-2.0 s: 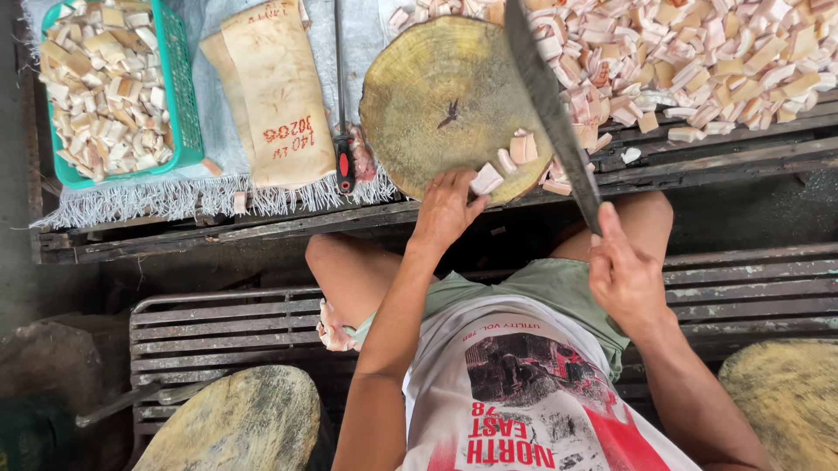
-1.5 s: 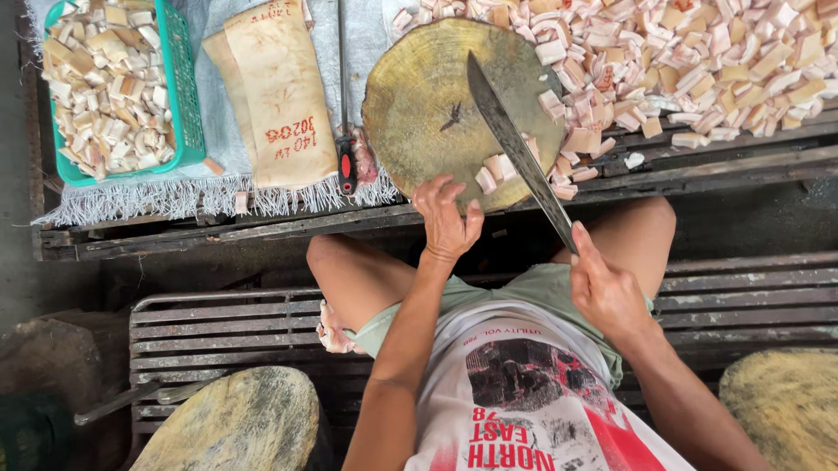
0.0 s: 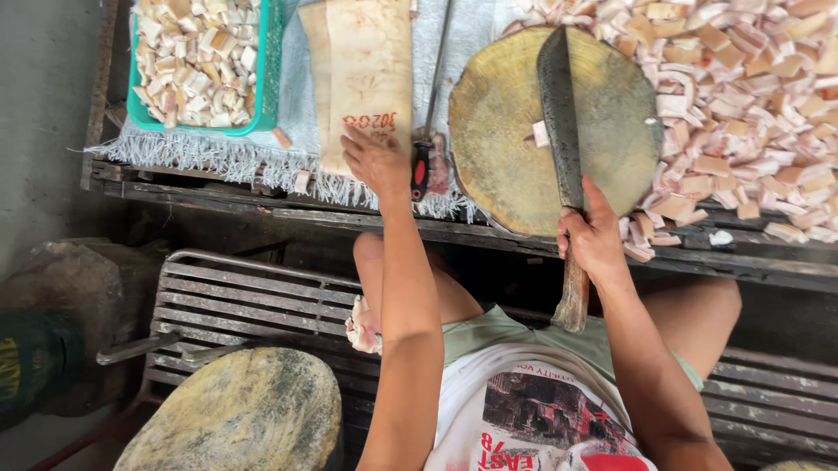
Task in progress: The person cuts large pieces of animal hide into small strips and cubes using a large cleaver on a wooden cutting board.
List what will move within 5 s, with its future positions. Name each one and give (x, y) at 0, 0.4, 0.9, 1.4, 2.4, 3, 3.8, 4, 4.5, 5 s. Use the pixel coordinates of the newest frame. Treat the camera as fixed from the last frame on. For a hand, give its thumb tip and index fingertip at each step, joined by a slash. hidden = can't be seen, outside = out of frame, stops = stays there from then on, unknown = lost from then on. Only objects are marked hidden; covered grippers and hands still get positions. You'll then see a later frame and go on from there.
large cleaver: (564, 144) (480, 149) (393, 90) (487, 117) (809, 193) (671, 166) (708, 154) (767, 168) (727, 188) (636, 207)
hide sheet stamped 30208: (371, 72) (351, 78) (366, 72) (352, 86) (772, 64) (657, 159) (590, 137) (605, 90) (617, 167) (654, 173)
left hand: (394, 134)/(349, 124) (386, 135)/(318, 132) (374, 129)/(361, 124) (339, 77)/(314, 54) (655, 49)/outside (587, 134)/(586, 133) (589, 149)/(584, 126) (619, 128)/(647, 100) (530, 157)/(460, 127) (513, 220)/(508, 202)
right hand: (568, 217)/(585, 175) (506, 217)/(509, 179) (415, 151)/(420, 115) (512, 198)/(518, 151) (766, 284)/(806, 245) (639, 233)/(666, 204) (671, 234)/(701, 197) (714, 249)/(758, 213) (692, 280)/(727, 243) (663, 321)/(673, 281)

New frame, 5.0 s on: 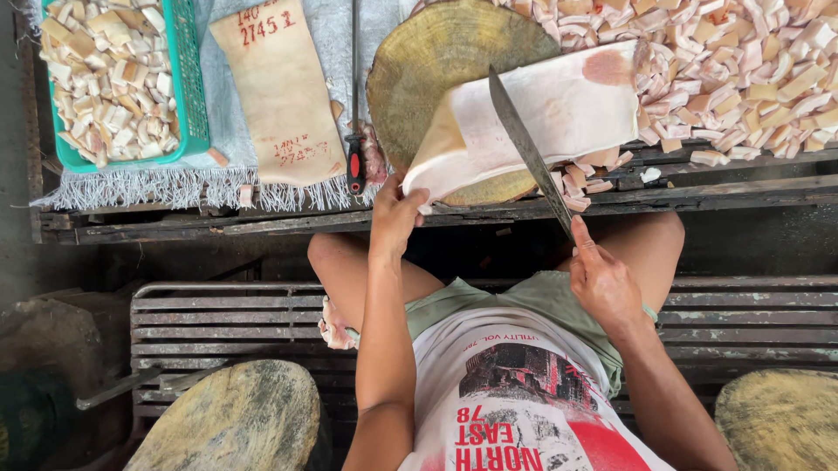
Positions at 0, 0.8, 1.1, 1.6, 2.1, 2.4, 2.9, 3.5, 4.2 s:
large cleaver: (530, 154) (662, 155) (537, 169) (505, 152) (505, 148) (509, 149) (580, 160) (515, 152) (525, 174)
hide sheet stamped 30208: (530, 118) (505, 141) (497, 143) (498, 150) (442, 181) (428, 191) (485, 100) (457, 163) (453, 175)
left hand: (424, 192)/(418, 176) (432, 193)/(431, 188) (424, 195)/(416, 183) (428, 217)/(423, 210) (423, 219)/(416, 207) (407, 217)/(404, 203) (459, 159)/(446, 136) (455, 195)/(451, 186) (457, 198)/(450, 186)
right hand: (576, 259)/(576, 218) (634, 262)/(677, 241) (590, 274)/(590, 232) (563, 248)/(560, 206) (559, 248)/(555, 202) (565, 258)/(560, 210) (595, 207)/(601, 167) (570, 264)/(568, 219) (588, 290)/(583, 245)

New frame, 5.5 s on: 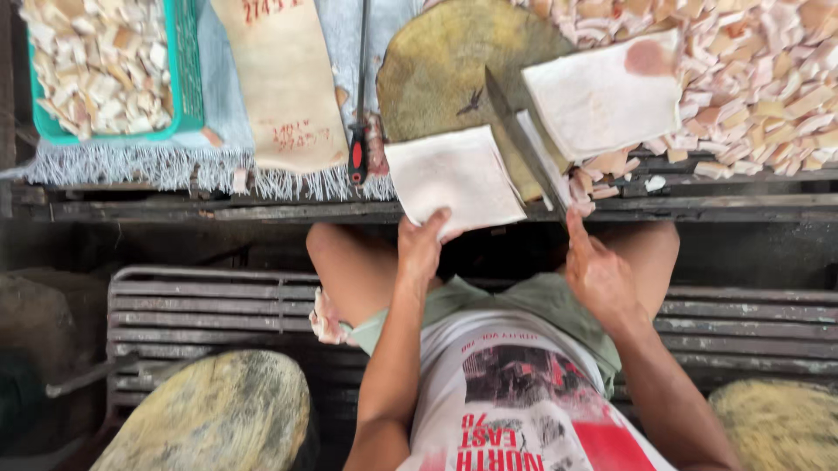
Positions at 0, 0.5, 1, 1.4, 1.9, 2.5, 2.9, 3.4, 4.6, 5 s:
large cleaver: (526, 144) (533, 105) (383, 82) (384, 81) (521, 120) (570, 135) (521, 199) (732, 212) (437, 193) (820, 161)
honing steel with red and black handle: (361, 81) (361, 81) (334, 48) (335, 65) (480, 162) (697, 136) (629, 139) (565, 154) (599, 131) (702, 170)
hide sheet stamped 30208: (454, 181) (465, 121) (459, 125) stops
left hand: (445, 201)/(438, 186) (448, 136)/(405, 101) (363, 119)/(348, 126) (359, 137)/(348, 148) (439, 267)/(437, 262) (519, 227)/(513, 208) (509, 236)/(503, 227) (456, 261)/(454, 249) (490, 248)/(487, 245) (522, 259)/(525, 247)
right hand: (572, 245)/(573, 203) (550, 196)/(559, 145) (416, 154)/(408, 113) (435, 190)/(430, 177) (593, 179)/(604, 169) (574, 290)/(580, 281) (547, 288)/(550, 279) (702, 214)/(718, 216) (563, 231)/(570, 216) (707, 211)/(723, 209)

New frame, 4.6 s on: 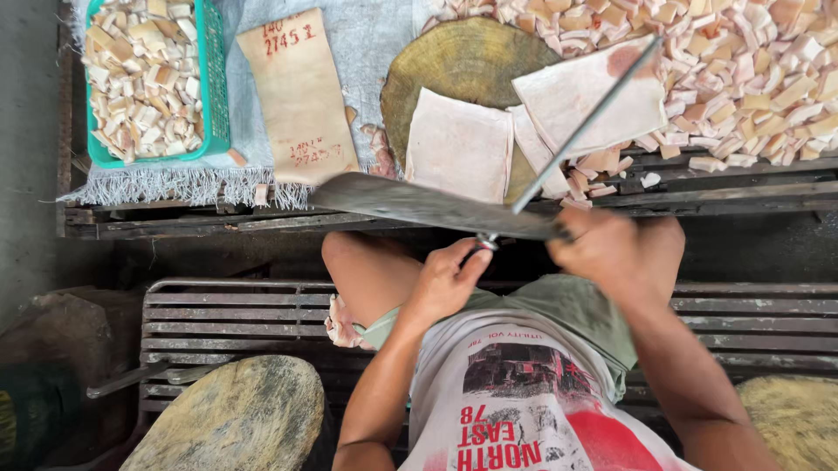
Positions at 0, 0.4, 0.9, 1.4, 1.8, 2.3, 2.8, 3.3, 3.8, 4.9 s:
large cleaver: (439, 209) (794, 168) (779, 120) (444, 217) (787, 147) (785, 98) (426, 237) (761, 110) (587, 90) (404, 95)
honing steel with red and black handle: (566, 147) (648, 178) (637, 187) (565, 153) (653, 172) (638, 174) (565, 145) (634, 175) (568, 120) (328, 79)
left hand: (485, 258)/(483, 256) (512, 267)/(515, 256) (518, 265)/(519, 250) (485, 258)/(485, 254) (512, 260)/(515, 248) (507, 255)/(510, 243) (477, 255)/(478, 248) (517, 244)/(520, 233) (478, 226)/(477, 218) (388, 140)/(373, 129)
right hand: (559, 243)/(565, 228) (691, 220)/(706, 217) (607, 249)/(611, 246) (564, 236)/(572, 214) (687, 207)/(698, 195) (634, 213)/(637, 201) (559, 238)/(566, 221) (615, 229)/(621, 231) (542, 228)/(542, 229) (432, 196)/(425, 181)

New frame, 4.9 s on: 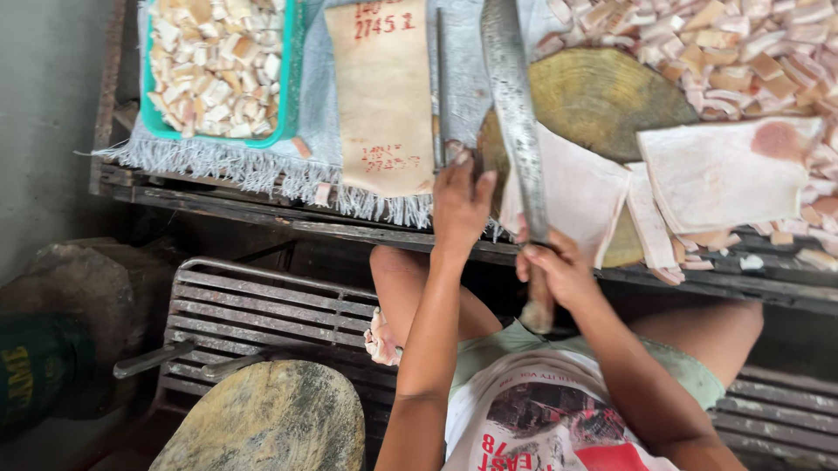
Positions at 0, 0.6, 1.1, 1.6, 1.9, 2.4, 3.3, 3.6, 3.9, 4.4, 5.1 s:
large cleaver: (520, 131) (706, 187) (662, 205) (624, 218) outside (631, 235) (604, 210) (629, 202) (648, 200) (585, 190) (606, 195)
honing steel with red and black handle: (440, 98) (461, 132) stops
hide sheet stamped 30208: (576, 194) (615, 176) (576, 204) (561, 201) (571, 199) (550, 226) (548, 239) (553, 251) (561, 213) (557, 214) (553, 213)
bunch of hide strips: (649, 217) (649, 217) (649, 217) (649, 217) (649, 217) (649, 217) (649, 217) (699, 241) (773, 303) stops
left hand: (490, 176)/(472, 158) (609, 169)/(594, 154) (549, 206)/(536, 196) (544, 211)/(532, 202) (549, 208)/(537, 199) (538, 228)/(528, 211) (533, 249)/(518, 225) (532, 248)/(524, 209) (546, 203)/(533, 188) (523, 210)/(514, 190) (523, 207)/(516, 186)
right hand: (528, 247)/(521, 227) (679, 287)/(674, 284) (680, 326)/(704, 288) (659, 332)/(672, 290) outside (671, 356)/(683, 315) (641, 333)/(650, 289) (663, 317)/(672, 275) (669, 311)/(682, 272) (633, 302)/(637, 262) (657, 327)/(657, 280)

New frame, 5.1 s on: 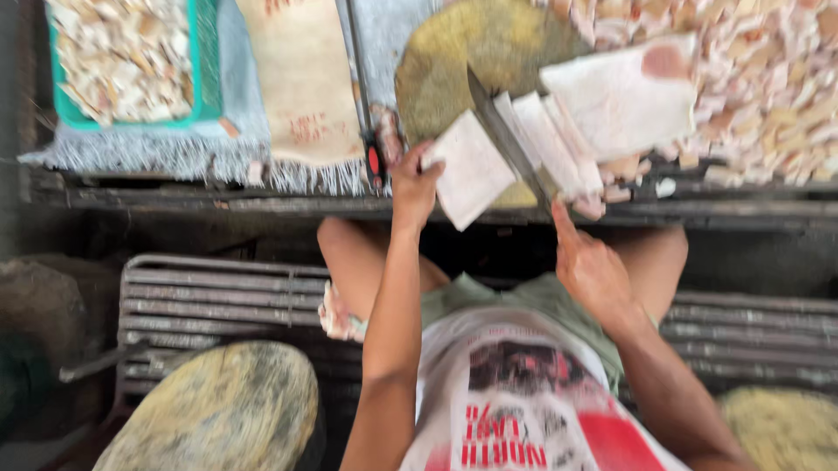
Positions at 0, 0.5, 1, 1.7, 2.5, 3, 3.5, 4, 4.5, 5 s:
large cleaver: (507, 141) (511, 134) (739, 128) (484, 136) (512, 160) (470, 156) (470, 155) (470, 125) (589, 148) (629, 174)
hide sheet stamped 30208: (469, 167) (475, 166) (472, 167) (480, 188) (467, 185) (463, 178) (465, 170) (513, 197) (498, 164) (546, 152)
left hand: (442, 166)/(434, 147) (452, 159)/(440, 142) (438, 163)/(432, 144) (455, 189)/(460, 178) (437, 179)/(432, 176) (437, 164)/(430, 158) (436, 162)/(432, 157) (503, 207)/(503, 193) (511, 144)/(473, 126) (543, 139)/(484, 94)
right hand: (566, 259)/(560, 214) (547, 243)/(554, 205) (640, 247)/(710, 233) (532, 230)/(531, 188) (565, 262)/(563, 223) (532, 257)/(524, 215) (533, 254)/(525, 212) (517, 213)/(514, 177) (590, 246)/(611, 204) (623, 261)/(645, 220)

